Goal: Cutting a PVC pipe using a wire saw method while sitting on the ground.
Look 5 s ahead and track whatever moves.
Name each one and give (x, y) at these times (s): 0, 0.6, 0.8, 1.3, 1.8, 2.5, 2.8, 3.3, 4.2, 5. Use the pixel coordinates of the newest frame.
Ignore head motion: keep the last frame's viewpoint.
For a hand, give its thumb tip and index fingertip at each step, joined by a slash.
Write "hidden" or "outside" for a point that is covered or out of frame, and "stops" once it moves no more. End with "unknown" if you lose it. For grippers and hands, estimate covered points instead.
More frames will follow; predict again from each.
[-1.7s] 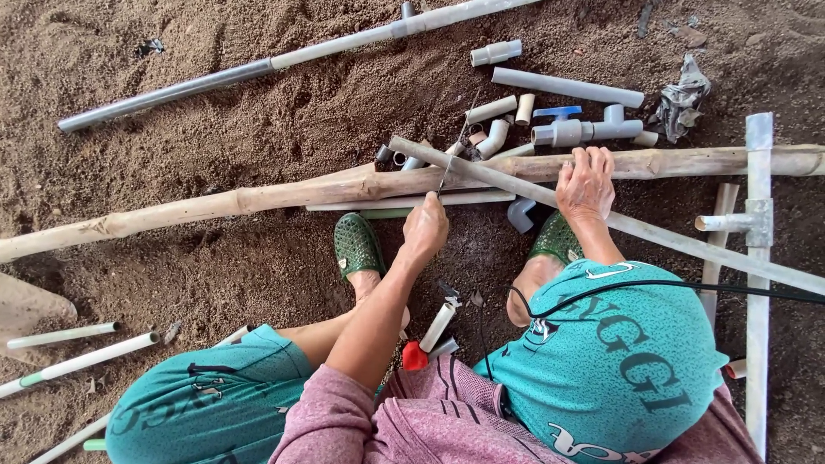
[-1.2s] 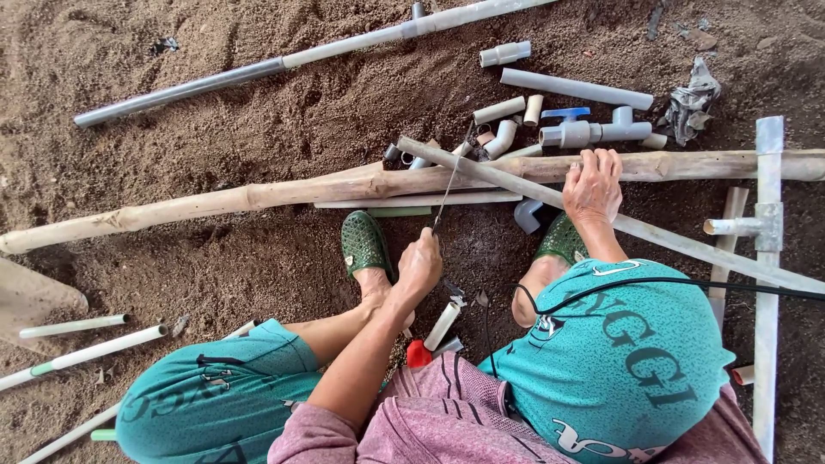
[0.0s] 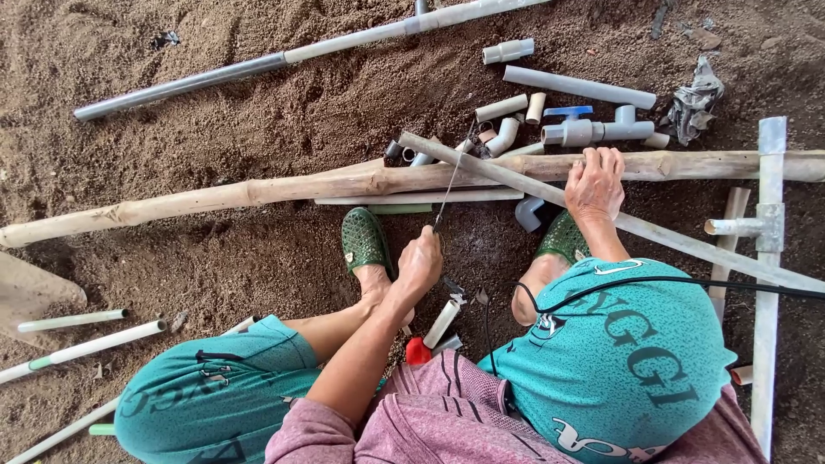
thin hacksaw blade: (451, 178) (465, 148) (455, 171) (467, 142) (450, 181) (455, 171) (455, 172) (454, 167) (453, 169) (450, 172)
left hand: (434, 237)/(436, 245) (444, 210)/(443, 217) (435, 231)/(437, 238) (446, 202)/(445, 209) (433, 241)/(432, 247) (431, 227)/(429, 229) (431, 227)/(429, 226) (433, 223)/(432, 228) (434, 225)/(433, 231) (428, 237)/(428, 243)
right hand: (577, 162)/(586, 153) (579, 162)/(588, 152) (577, 162)/(587, 151) (578, 162)/(587, 152) (575, 163)/(585, 152) (579, 162)/(584, 158) (563, 168)/(571, 172) (559, 177)/(570, 192) (556, 175)/(567, 189) (551, 177)/(563, 191)

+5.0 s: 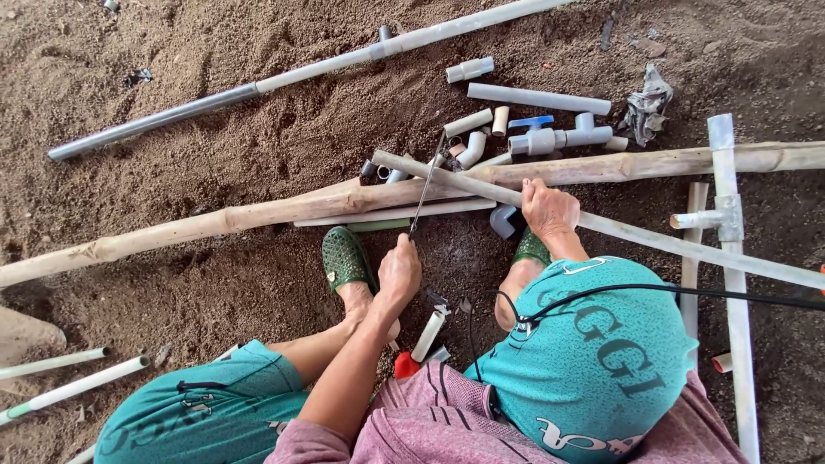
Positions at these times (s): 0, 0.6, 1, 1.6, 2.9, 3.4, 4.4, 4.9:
thin hacksaw blade: (428, 182) (431, 184) (434, 178) (434, 178) (431, 177) (437, 166) (438, 155) (429, 183)
left hand: (410, 246)/(410, 251) (411, 246)/(410, 248) (417, 238)/(418, 246) (418, 240)/(417, 245) (417, 244)/(417, 249) (420, 231)/(421, 236) (422, 217)/(421, 221) (415, 246)/(412, 251)

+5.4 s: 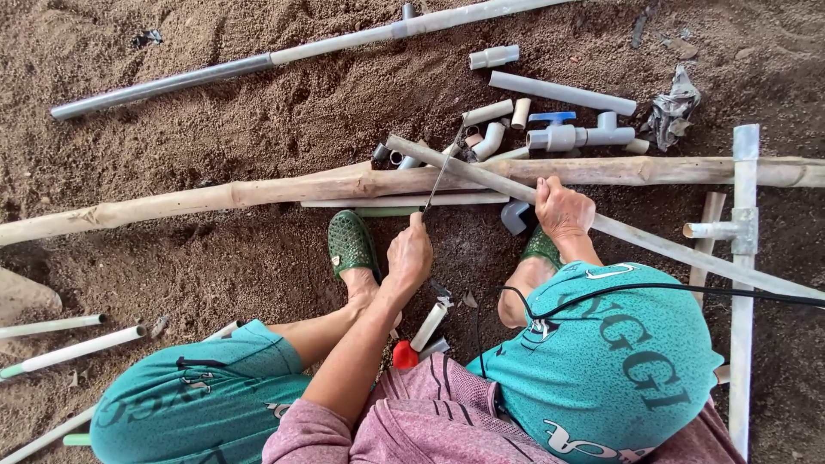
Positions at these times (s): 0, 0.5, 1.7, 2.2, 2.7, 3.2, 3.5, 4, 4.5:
thin hacksaw blade: (445, 165) (444, 171) (442, 173) (444, 167) (449, 157) (451, 144) (442, 164) (444, 164) (453, 143)
left hand: (420, 229)/(421, 223) (424, 241)/(428, 241) (423, 233)/(420, 242) (423, 230)/(422, 237) (431, 217)/(428, 223) (434, 201)/(431, 207) (424, 226)/(422, 236) (427, 226)/(427, 233) (435, 203)/(435, 208)

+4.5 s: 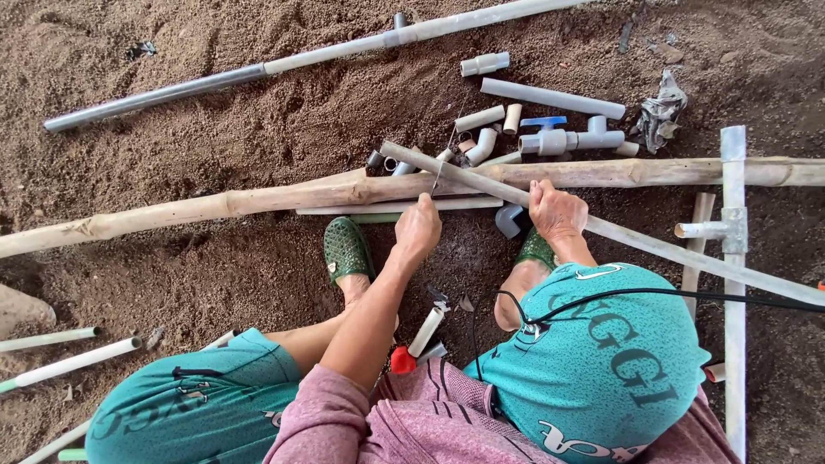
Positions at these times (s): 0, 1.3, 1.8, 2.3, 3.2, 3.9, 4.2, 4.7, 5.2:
thin hacksaw blade: (446, 148) (446, 148) (440, 158) (440, 160) (438, 170) (455, 133) (352, 20) (276, 82) (364, 103)
long pale gray PVC pipe: (606, 229) (603, 228) (602, 226) (600, 227) (603, 232) (625, 272) (643, 309) (629, 224) (613, 196)
left hand: (429, 207)/(429, 212) (427, 209)/(427, 214) (420, 223)/(419, 226) (418, 222)/(419, 230) (417, 238)/(422, 243) (407, 199)/(408, 208) (310, 114)/(305, 122) (262, 165)/(279, 167) (341, 177)/(343, 191)
right hand: (533, 184)/(544, 198) (533, 183)/(544, 196) (532, 182)/(543, 195) (530, 182)/(543, 195) (532, 188)/(544, 201) (556, 199)/(562, 219) (555, 233)/(581, 214) (557, 202)/(567, 184) (538, 189)/(541, 166)

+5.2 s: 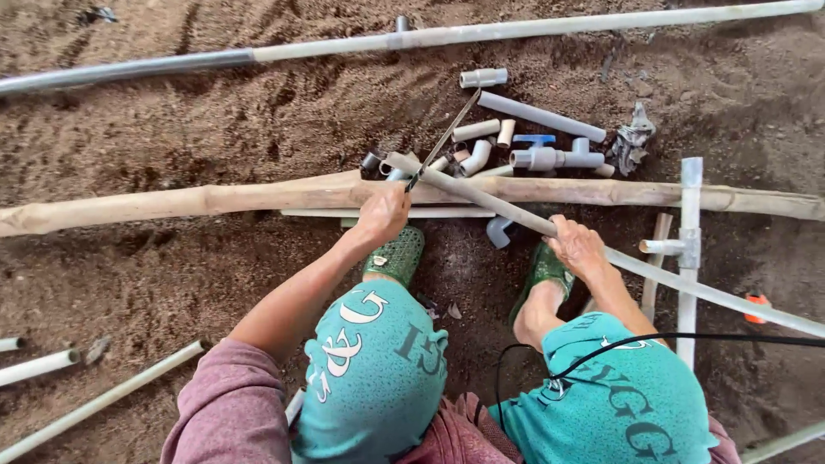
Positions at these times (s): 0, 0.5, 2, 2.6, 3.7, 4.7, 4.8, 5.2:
thin hacksaw blade: (445, 138) (444, 182) (472, 184) (497, 202) (481, 186) (474, 194) (476, 190) (470, 195)
long pale gray PVC pipe: (611, 255) (602, 285) (646, 301) (627, 302) (604, 293) (596, 297) stops
left hand: (407, 192)/(401, 206) (410, 221)/(404, 226) (445, 241)/(443, 246) (466, 241)/(456, 249) (452, 233)/(442, 239) (448, 239)/(438, 246) (445, 234)/(438, 239) (442, 240)/(434, 245)
right hand: (551, 241)/(556, 223) (582, 243)/(588, 226) (569, 256)/(585, 253) (555, 258)/(569, 258) (535, 253)/(546, 248) (533, 260)/(541, 254) stops

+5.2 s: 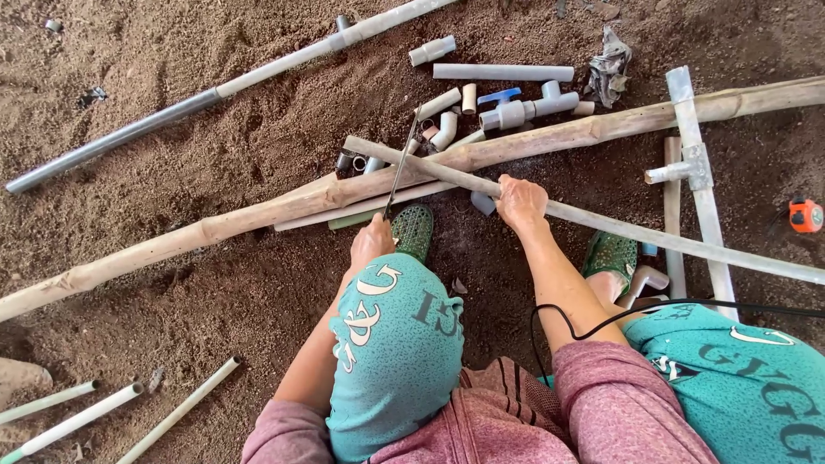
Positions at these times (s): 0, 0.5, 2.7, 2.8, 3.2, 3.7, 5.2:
left hand: (388, 225)/(385, 231) (391, 221)/(385, 226) (387, 206)/(383, 221) (386, 214)/(381, 229) (388, 209)/(386, 225) (387, 217)/(385, 230) (381, 230)/(377, 239)
right hand: (497, 203)/(505, 193) (501, 203)/(505, 194) (508, 185)/(507, 190) (497, 204)/(503, 197) (498, 205)/(502, 192) (496, 204)/(499, 193) (506, 187)/(515, 187)

